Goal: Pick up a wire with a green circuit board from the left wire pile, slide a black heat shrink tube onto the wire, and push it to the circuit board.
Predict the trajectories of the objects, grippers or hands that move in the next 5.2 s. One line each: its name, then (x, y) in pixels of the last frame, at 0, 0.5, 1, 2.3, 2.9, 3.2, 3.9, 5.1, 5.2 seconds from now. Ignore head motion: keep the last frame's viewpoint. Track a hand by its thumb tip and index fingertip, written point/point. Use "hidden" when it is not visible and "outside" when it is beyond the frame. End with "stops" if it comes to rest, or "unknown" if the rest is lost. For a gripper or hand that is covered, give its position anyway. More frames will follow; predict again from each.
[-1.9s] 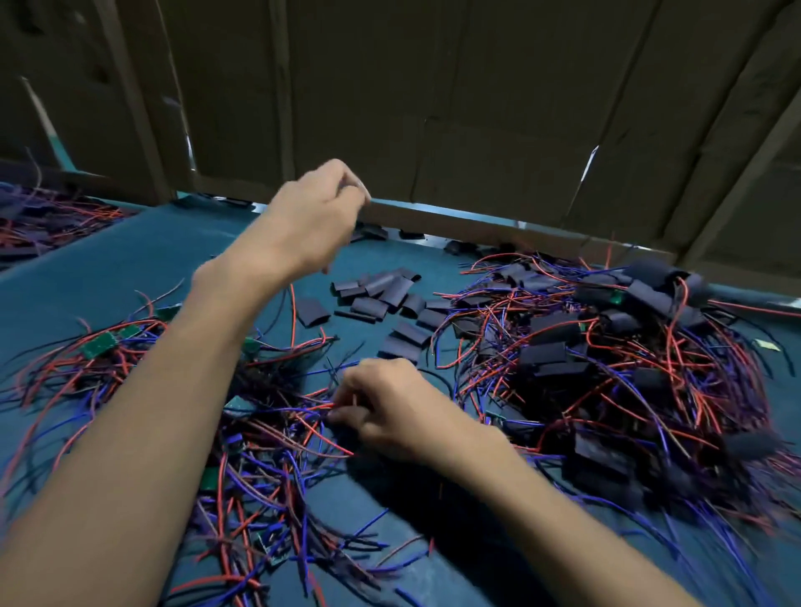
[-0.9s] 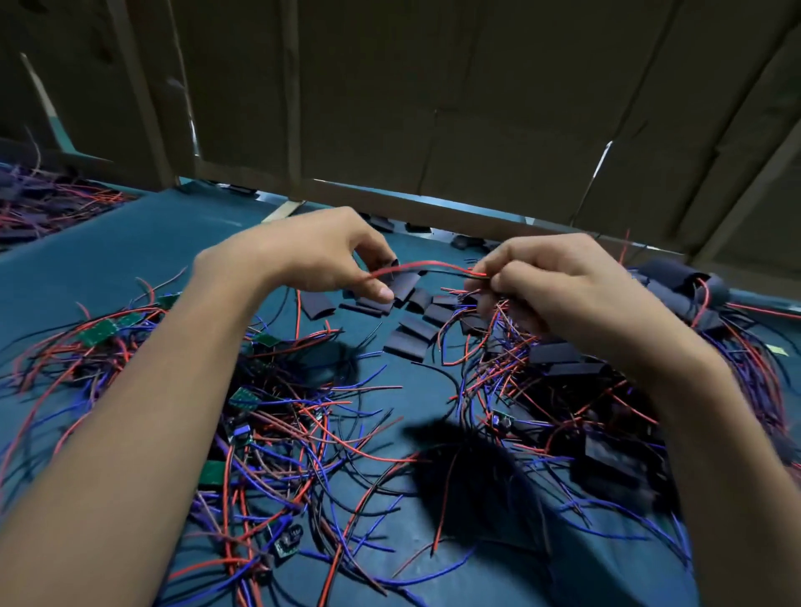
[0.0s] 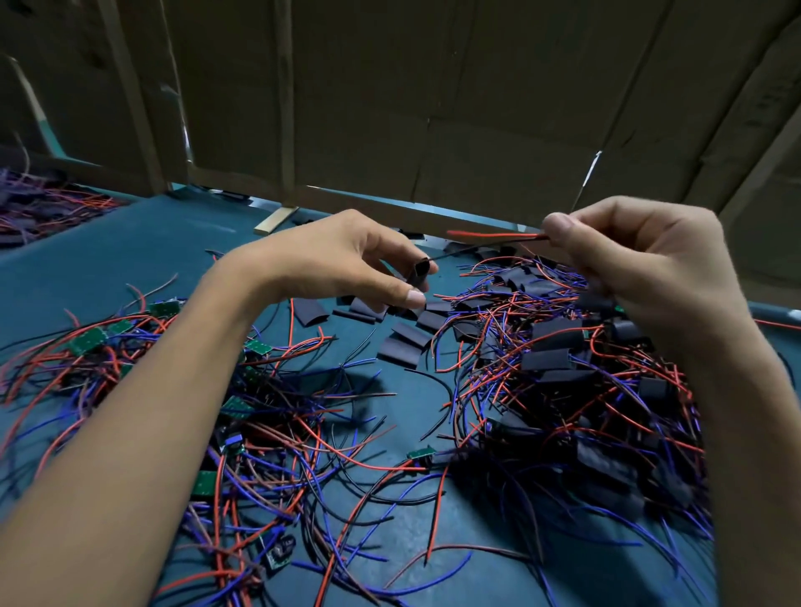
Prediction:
black heat shrink tube: (419, 272) (419, 248) (416, 257) (425, 255) (435, 256) (439, 258) (455, 256) hidden hidden
wired green circuit board: (576, 250) (567, 259) (579, 248) (568, 265) (479, 270) (469, 261) (461, 257) hidden hidden
black heat shrink tube: (398, 353) (398, 353) (398, 353) (398, 353) (398, 353) (398, 353) (398, 353) (371, 213) (368, 195)
wired green circuit board: (421, 454) (421, 454) (421, 454) (421, 454) (421, 454) (421, 454) (421, 454) (432, 443) (449, 386)
left hand: (421, 298)/(434, 278) (428, 272)/(430, 255) (423, 287)/(430, 257) (432, 285)/(439, 247) (440, 272)/(461, 243) (445, 276)/(469, 229) (464, 267)/(485, 222) (365, 172)/(381, 167) (370, 166)/(394, 206)
right hand: (553, 218)/(557, 246) (518, 251)/(527, 260) (538, 231)/(548, 242) (518, 269)/(532, 287) (487, 285)/(470, 231) (483, 266)/(495, 242) (473, 246)/(491, 256) (438, 464)/(431, 435) (447, 408)/(448, 388)

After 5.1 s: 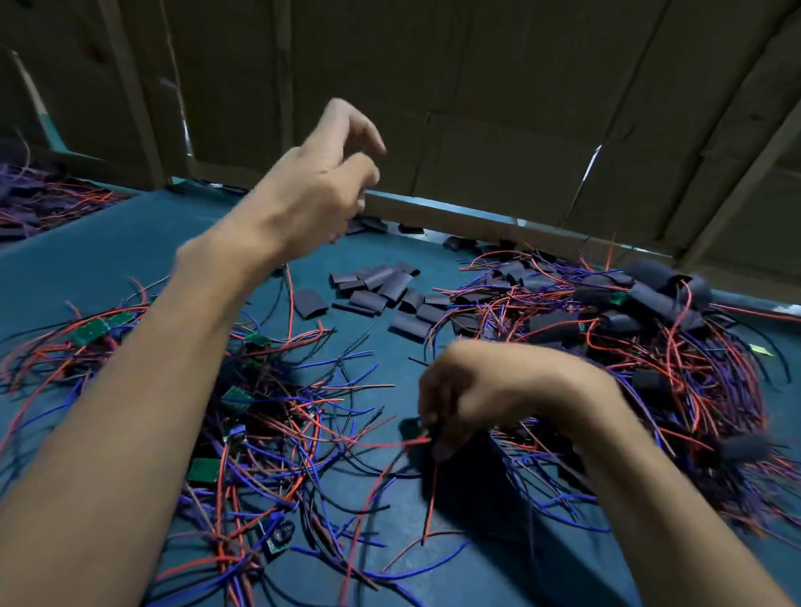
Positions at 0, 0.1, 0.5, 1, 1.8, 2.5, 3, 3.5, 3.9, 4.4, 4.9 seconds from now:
black heat shrink tube: (369, 204) (365, 187) (421, 255) (436, 276) (429, 281) (440, 272) (413, 248) (450, 258) (436, 274) (457, 254) (583, 283)
wired green circuit board: (429, 433) (446, 377) (561, 283) (607, 264) (594, 270) (574, 256) (487, 271) (477, 256) (464, 269) (466, 255) hidden
black heat shrink tube: (409, 327) (409, 327) (409, 327) (409, 327) (409, 327) (409, 327) (409, 327) (409, 327) (409, 327) (409, 327) (418, 344)
left hand: (363, 164)/(379, 159) (369, 158)/(392, 198) (434, 273)/(443, 227) (430, 305)/(454, 277) (424, 311)/(451, 281) (445, 301)/(458, 285) (425, 252)/(441, 239) (456, 281)/(480, 234) (446, 293)/(453, 276) (447, 287)/(486, 208) (414, 341)/(401, 335)
right hand: (436, 454)/(429, 425) (445, 399)/(445, 380) (524, 279)/(517, 283) (561, 241)/(554, 238) (556, 237)/(550, 231) (532, 244)/(529, 239) (497, 282)/(499, 286) (491, 262)/(492, 258) (478, 275)/(477, 263) (465, 264)/(473, 247) (623, 227)/(629, 225)

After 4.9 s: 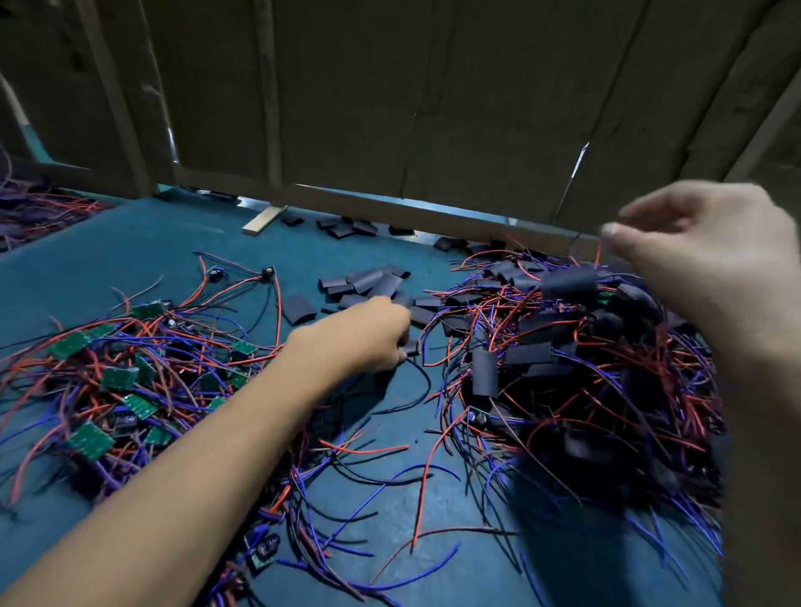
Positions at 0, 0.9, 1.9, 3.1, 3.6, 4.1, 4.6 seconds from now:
black heat shrink tube: (408, 347) (516, 220) (543, 177) (563, 200) (530, 201) (518, 194) (654, 267)
wired green circuit board: hidden (292, 371) (401, 247) (445, 271) (494, 211) (495, 202) (663, 271)
left hand: (404, 344)/(391, 338) (304, 367)/(266, 353) (468, 166)/(486, 201) (476, 234)/(447, 266) (483, 225)/(489, 222) (492, 197)/(479, 217) (357, 328)/(368, 309)
right hand: (607, 224)/(613, 222) (511, 204)/(503, 213) (555, 165)/(524, 175) (563, 188)/(549, 205) (528, 194)/(522, 211) (520, 190)/(502, 203) (623, 253)/(650, 269)

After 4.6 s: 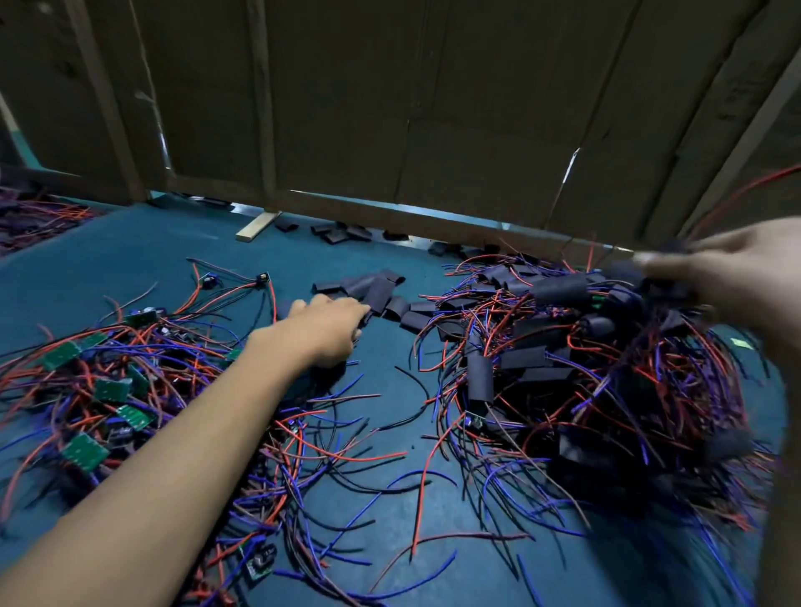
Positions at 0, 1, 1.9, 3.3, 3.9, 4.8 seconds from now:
black heat shrink tube: (645, 272) (589, 344) stops
black heat shrink tube: (360, 319) (329, 237) (361, 262) (383, 268) (389, 246) (411, 257)
wired green circuit board: hidden hidden (354, 447) (548, 277) (566, 289) (582, 301)
left hand: (352, 334)/(364, 315) (343, 252)/(333, 233) (370, 281)/(363, 257) (387, 296)/(391, 269) (396, 274)/(398, 251) (413, 284)/(424, 248)
right hand: (614, 258)/(641, 273) (266, 412)/(277, 370) (345, 461)/(360, 437) (507, 235)/(512, 247) (499, 268)/(523, 265) (515, 260)/(543, 235)

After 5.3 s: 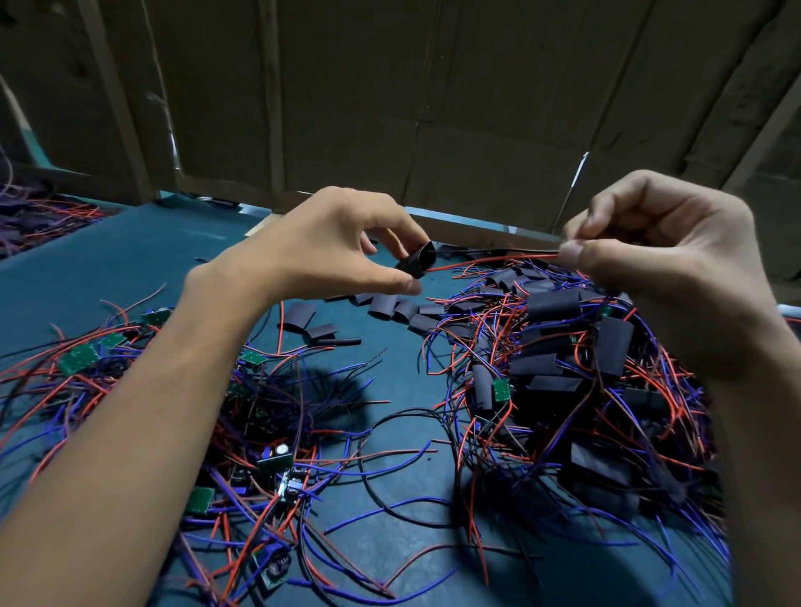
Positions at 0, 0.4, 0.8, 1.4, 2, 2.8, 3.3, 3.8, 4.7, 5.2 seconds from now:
black heat shrink tube: (418, 260) (422, 265) (431, 257) (437, 274) (615, 280) (577, 284) stops
wired green circuit board: (606, 309) (604, 300) (522, 297) (461, 274) (622, 282) hidden hidden hidden hidden hidden
black heat shrink tube: hidden hidden hidden hidden hidden (360, 334) (363, 296) (412, 276) (403, 254) (428, 284)
wired green circuit board: hidden hidden hidden hidden hidden (386, 427) (505, 340) (582, 291) (477, 260) (455, 278)
left hand: (414, 285)/(428, 249) (417, 289)/(434, 252) (433, 268)/(442, 257) (444, 286)/(463, 262) (394, 337)/(388, 323) (360, 350)/(362, 303) (366, 317)/(377, 285) (396, 306)/(424, 266) (401, 277)/(425, 242) (437, 300)/(462, 267)
right hand: (565, 252)/(597, 232) (562, 244)/(591, 235) (452, 275)/(472, 267) (468, 272)/(473, 281) (638, 265)/(631, 256) (401, 409)/(380, 368) (467, 325)/(452, 316) (538, 247)/(528, 250) (499, 273)/(497, 279) (467, 282)/(467, 282)

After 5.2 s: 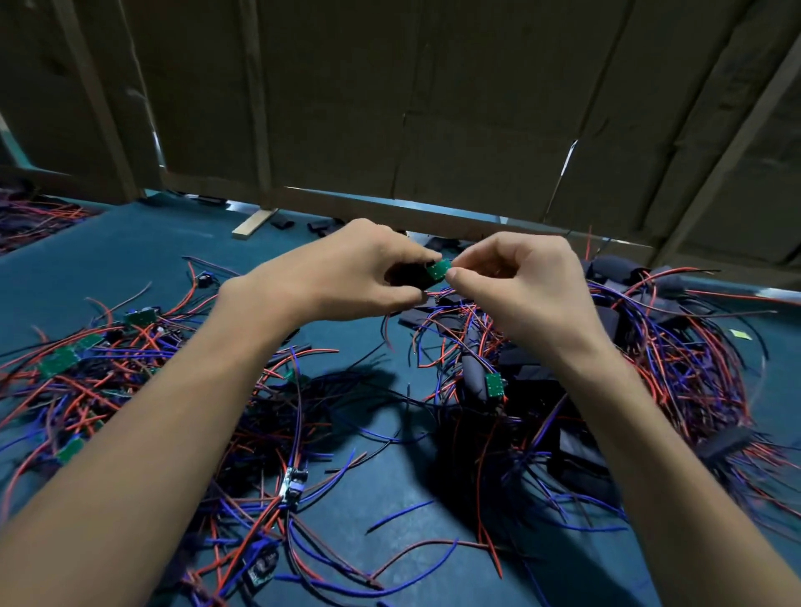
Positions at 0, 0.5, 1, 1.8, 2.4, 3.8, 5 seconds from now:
black heat shrink tube: (411, 275) (522, 209) (544, 229) (580, 264) stops
wired green circuit board: (439, 269) (530, 208) hidden hidden hidden hidden hidden
black heat shrink tube: (276, 331) (276, 331) (284, 335) (382, 303) (476, 270) (419, 301) (397, 272)
wired green circuit board: hidden hidden (294, 377) (294, 377) (297, 387) (335, 230) (351, 193)
left hand: (422, 292)/(447, 258) (407, 261)/(412, 209) (315, 331)/(310, 319) (443, 258)/(418, 259) (288, 398)/(298, 378) (341, 191)/(327, 214) (342, 150)/(358, 170)
right hand: (451, 273)/(452, 272) (544, 207)/(543, 209) (554, 225)/(583, 196) (411, 291)/(410, 283) (482, 266)/(470, 257) (436, 316)/(431, 300) (413, 285)/(408, 284)

